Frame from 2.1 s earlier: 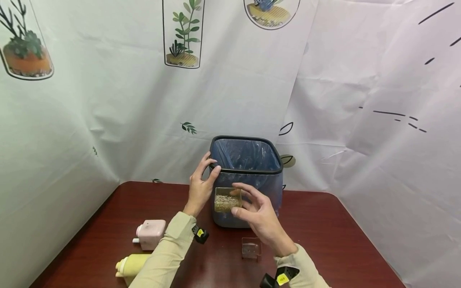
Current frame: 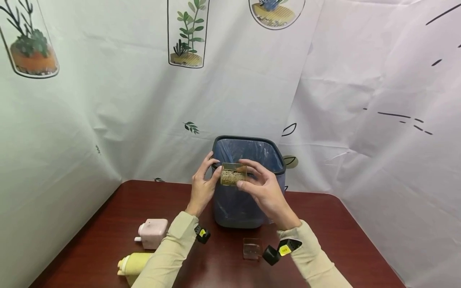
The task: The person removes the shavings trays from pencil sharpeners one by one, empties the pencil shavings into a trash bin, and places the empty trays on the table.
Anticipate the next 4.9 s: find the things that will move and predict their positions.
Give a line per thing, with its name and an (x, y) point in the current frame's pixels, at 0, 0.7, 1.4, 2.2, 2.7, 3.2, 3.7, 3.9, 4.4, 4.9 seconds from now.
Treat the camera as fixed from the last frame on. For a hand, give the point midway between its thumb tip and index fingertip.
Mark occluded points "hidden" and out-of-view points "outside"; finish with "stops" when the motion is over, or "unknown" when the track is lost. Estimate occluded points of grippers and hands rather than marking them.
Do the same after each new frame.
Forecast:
translucent yellow shavings tray: (233, 174) (236, 164) (240, 153) (240, 150) stops
right hand: (236, 173) (238, 162) (241, 151) (235, 148) (236, 149) (236, 150) (237, 152) (236, 153) (234, 157) (237, 155)

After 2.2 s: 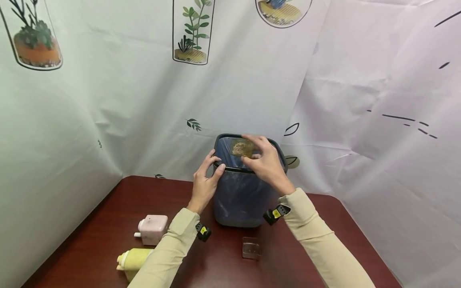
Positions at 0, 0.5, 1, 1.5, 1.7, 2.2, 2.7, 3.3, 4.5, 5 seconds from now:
right hand: (238, 147) (239, 148) (239, 149) (240, 151) (239, 152) (237, 156) (240, 153) (246, 148) (244, 148) (243, 150)

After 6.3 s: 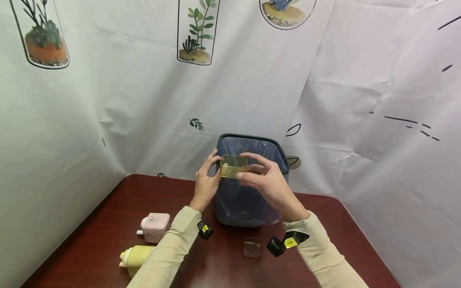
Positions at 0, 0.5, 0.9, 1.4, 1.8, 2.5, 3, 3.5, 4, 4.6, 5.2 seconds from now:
translucent yellow shavings tray: (233, 166) (233, 175) (234, 183) (235, 191) (234, 198) (231, 210) (227, 222) (224, 232) (222, 242) (218, 250) (218, 250)
right hand: (236, 165) (235, 176) (237, 184) (237, 194) (236, 201) (232, 211) (228, 224) (225, 235) (221, 245) (217, 252) (218, 255)

